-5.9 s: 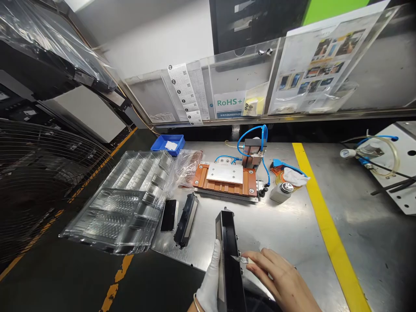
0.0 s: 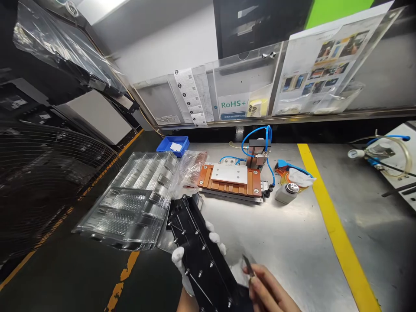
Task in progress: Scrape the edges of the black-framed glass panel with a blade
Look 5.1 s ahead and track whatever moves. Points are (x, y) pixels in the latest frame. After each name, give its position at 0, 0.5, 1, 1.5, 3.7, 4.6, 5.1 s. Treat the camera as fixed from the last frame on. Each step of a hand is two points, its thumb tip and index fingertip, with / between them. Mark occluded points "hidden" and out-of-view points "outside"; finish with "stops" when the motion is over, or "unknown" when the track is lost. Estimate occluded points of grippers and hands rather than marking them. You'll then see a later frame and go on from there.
black-framed glass panel: (205, 262) (190, 262) (231, 269) (236, 288) (231, 275) (206, 261) (205, 261)
metal scraping blade: hidden hidden (269, 255) (264, 267) (259, 275) (250, 282) (251, 263)
left hand: (178, 249)/(205, 225) (158, 263)/(191, 221) (226, 268)/(223, 243) (221, 282)/(222, 254) (227, 277)/(215, 247) (201, 259)/(219, 236) (203, 260)/(219, 237)

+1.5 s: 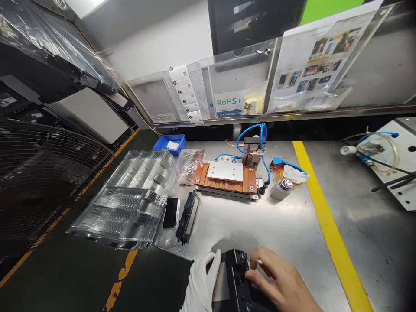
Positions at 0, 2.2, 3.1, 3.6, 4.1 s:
black-framed glass panel: (231, 283) (226, 270) (201, 257) (201, 257) (199, 260)
metal scraping blade: (257, 261) (252, 269) (244, 276) (245, 257) (251, 255)
left hand: (216, 277)/(217, 250) (221, 272)/(210, 243) (197, 255)/(214, 232) (198, 256)/(215, 233) (196, 262)/(215, 237)
right hand: (248, 268)/(257, 275) (249, 282)/(248, 283) (237, 265)/(237, 280) (247, 258)/(237, 252) (249, 259)/(239, 246)

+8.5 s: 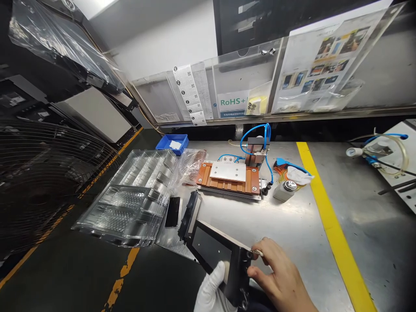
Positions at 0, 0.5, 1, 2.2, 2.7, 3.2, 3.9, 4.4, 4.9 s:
black-framed glass panel: (216, 258) (220, 257) (219, 255) (209, 244) (202, 240) (183, 254) (183, 254) hidden hidden
metal scraping blade: (257, 252) (259, 253) (259, 256) (252, 267) (251, 255) (242, 262) (242, 259) (260, 249) (257, 248)
left hand: (222, 260)/(230, 264) (222, 262)/(235, 259) (221, 257)/(235, 253) (210, 247)/(222, 239) (207, 241)/(217, 233) (210, 247)/(223, 247) (213, 249)/(226, 248) unknown
right hand: (248, 268)/(255, 264) (250, 261)/(253, 257) (253, 260)/(258, 264) (242, 269)/(256, 279) (248, 259)/(242, 256) (240, 255)/(232, 267) (238, 256)/(232, 269) (241, 253)/(241, 244) (237, 251)/(245, 251)

